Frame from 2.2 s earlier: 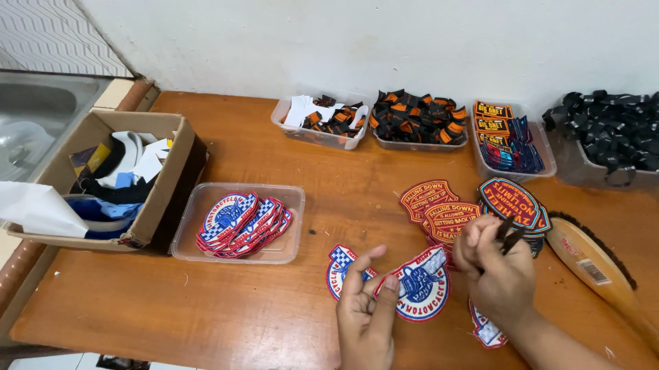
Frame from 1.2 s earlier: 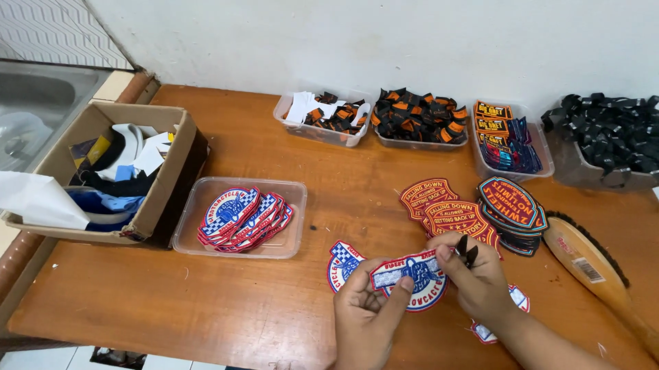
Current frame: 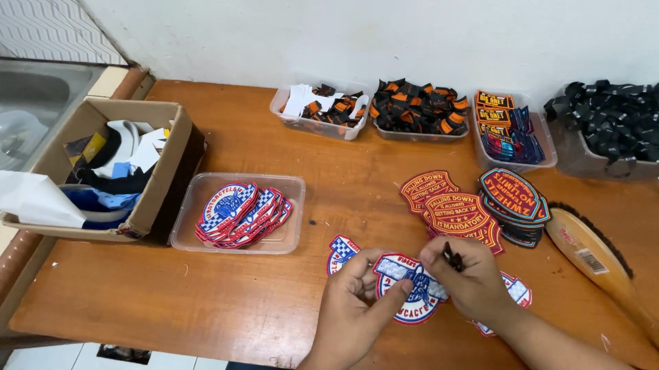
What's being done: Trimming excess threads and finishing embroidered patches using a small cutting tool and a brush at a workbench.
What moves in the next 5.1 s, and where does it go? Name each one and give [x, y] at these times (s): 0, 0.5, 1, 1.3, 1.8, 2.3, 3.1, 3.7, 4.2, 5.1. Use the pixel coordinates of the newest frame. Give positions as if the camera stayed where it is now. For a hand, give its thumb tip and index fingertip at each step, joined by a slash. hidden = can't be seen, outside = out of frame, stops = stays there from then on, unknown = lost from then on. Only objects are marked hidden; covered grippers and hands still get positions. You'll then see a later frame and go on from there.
red, white and blue embroidered motorcycle patch: [411, 286] [403, 281] [387, 279] [372, 272] stops
small black thread snips: [453, 258] [462, 255] [464, 239] [418, 267] [410, 269] stops
left hand: [410, 285]/[403, 263] [403, 278]/[395, 256] [411, 283]/[390, 266] [396, 269]/[379, 260] stops
right hand: [425, 255]/[425, 271] [425, 256]/[429, 266] [442, 238]/[437, 251] [421, 258]/[390, 275] [416, 259]/[388, 282] [415, 258]/[377, 268] [412, 259]/[423, 292] [412, 260]/[380, 277] [411, 260]/[421, 293] [411, 260]/[373, 263]

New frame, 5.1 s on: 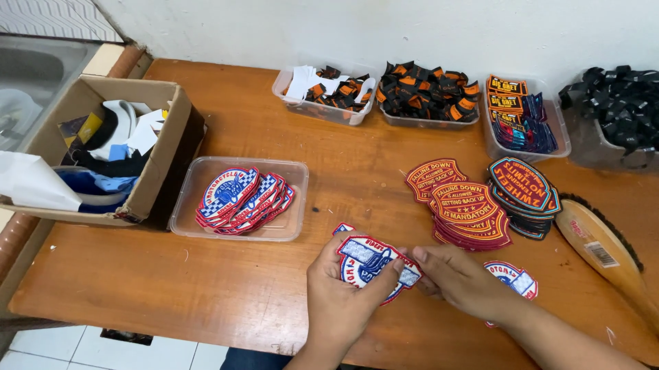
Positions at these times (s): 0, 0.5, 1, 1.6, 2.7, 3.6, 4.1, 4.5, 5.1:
left hand: [400, 262]/[379, 249] [400, 261]/[382, 253] [400, 262]/[382, 254] [404, 264]/[384, 252] [407, 265]/[389, 255] [405, 265]/[389, 258] stops
right hand: [415, 251]/[375, 253] [413, 253]/[413, 287] [416, 253]/[377, 258] [416, 249]/[411, 281] [412, 249]/[417, 286] [413, 248]/[429, 281] stops

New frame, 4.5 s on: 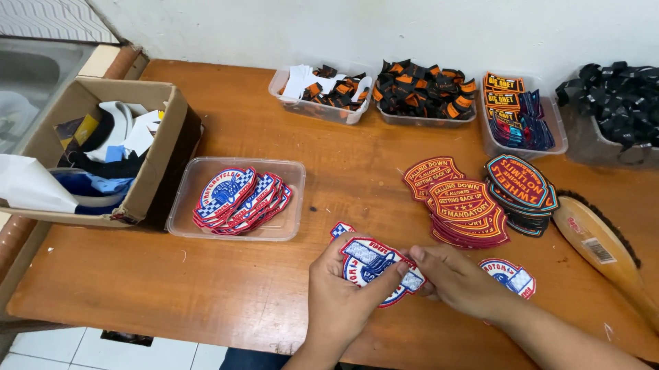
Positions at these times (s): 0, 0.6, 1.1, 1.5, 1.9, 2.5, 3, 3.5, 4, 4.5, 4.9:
red, white and blue embroidered motorcycle patch: [378, 267] [381, 268] [386, 267] [391, 264] [397, 271] [402, 273] [372, 259] [376, 259] stops
small black thread snips: hidden hidden [447, 227] [459, 237] [457, 240] [459, 243] [424, 247] [423, 247] [424, 246] [423, 247] [472, 245]
left hand: [405, 264]/[388, 259] [406, 263]/[389, 260] [378, 245]/[379, 254] [374, 245]/[363, 209] [433, 294]/[402, 233] [427, 285]/[410, 245] [403, 269]/[372, 232] [406, 269]/[378, 232] [405, 268]/[377, 232] [412, 272]/[387, 234] [406, 265]/[381, 229]
right hand: [410, 248]/[422, 284] [410, 249]/[426, 284] [455, 215]/[434, 247] [428, 238]/[431, 255] [431, 242]/[430, 259] [430, 244]/[426, 250] [422, 256]/[419, 232] [416, 253]/[415, 233] [418, 250]/[418, 232] [424, 250]/[420, 229] [426, 256]/[431, 223]

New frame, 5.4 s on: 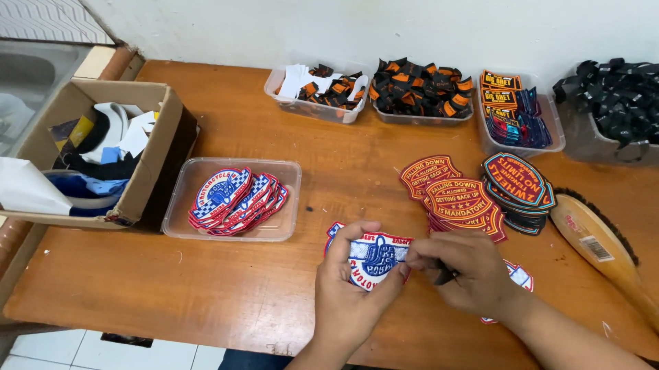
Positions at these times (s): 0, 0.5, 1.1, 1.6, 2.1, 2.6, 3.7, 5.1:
red, white and blue embroidered motorcycle patch: [379, 258] [370, 255] [371, 256] [372, 257] [371, 256] [379, 256] [377, 260] [349, 232]
small black thread snips: [444, 272] [431, 248] [412, 245] [411, 245] [446, 252] [440, 242] [419, 250] hidden
wooden brush with black bristles: [601, 251] [601, 251] [601, 251] [601, 251] [601, 251] [601, 251] [601, 251] [596, 226]
left hand: [404, 268]/[381, 230] [396, 260]/[365, 223] [397, 260]/[369, 225] [397, 259]/[369, 225] [397, 261]/[367, 225] [401, 266]/[370, 228] [402, 269]/[378, 233] [354, 242]/[329, 209]
right hand: [416, 260]/[413, 259] [426, 257]/[421, 239] [416, 256]/[418, 240] [412, 257]/[417, 237] [438, 264]/[429, 239] [418, 247]/[406, 237] [412, 257]/[414, 235] [572, 238]/[601, 216]

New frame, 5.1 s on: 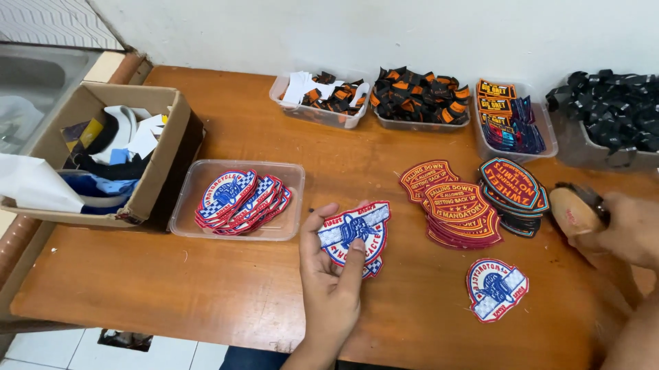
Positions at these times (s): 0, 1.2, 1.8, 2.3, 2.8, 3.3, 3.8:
red, white and blue embroidered motorcycle patch: [354, 232] [376, 239] [375, 243] [406, 260] [416, 272] [421, 274] [400, 272]
small black thread snips: hidden hidden [538, 225] [502, 249] [499, 250] [513, 264] [493, 255]
wooden brush with black bristles: [592, 231] [525, 204] [501, 211] [509, 221] stops
left hand: [359, 241]/[335, 210] [372, 244]/[358, 210] [385, 249]/[372, 219] [423, 269]/[421, 242] [431, 278]/[436, 249] [438, 281]/[435, 256] [416, 261]/[412, 252]
right hand: [569, 243]/[597, 222] [517, 199]/[542, 196] [504, 207]/[533, 224] [443, 261]/[487, 259] [443, 260]/[486, 259] [452, 267]/[497, 272] [486, 261]/[473, 239]

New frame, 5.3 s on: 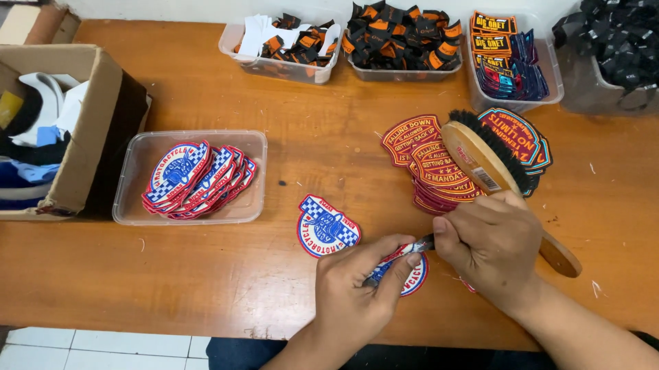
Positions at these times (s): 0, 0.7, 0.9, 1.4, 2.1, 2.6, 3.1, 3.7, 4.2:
small black thread snips: [427, 243] [430, 244] [431, 242] [429, 245] [429, 246] [429, 245] [428, 251] [465, 228] [478, 228]
left hand: [413, 255]/[410, 241] [415, 256]/[414, 244] [414, 257]/[414, 245] [416, 257]/[414, 245] [416, 258]/[416, 247] [414, 257]/[415, 248] [415, 261]/[418, 249] [416, 257]/[418, 254] [412, 252]/[414, 240]
right hand: [440, 214]/[459, 242] [444, 213]/[466, 248] [445, 213]/[464, 247] [448, 212]/[463, 245] [446, 213]/[467, 246] [442, 218]/[461, 244] [440, 220]/[458, 247] [474, 246]/[452, 241] [448, 220]/[438, 236]

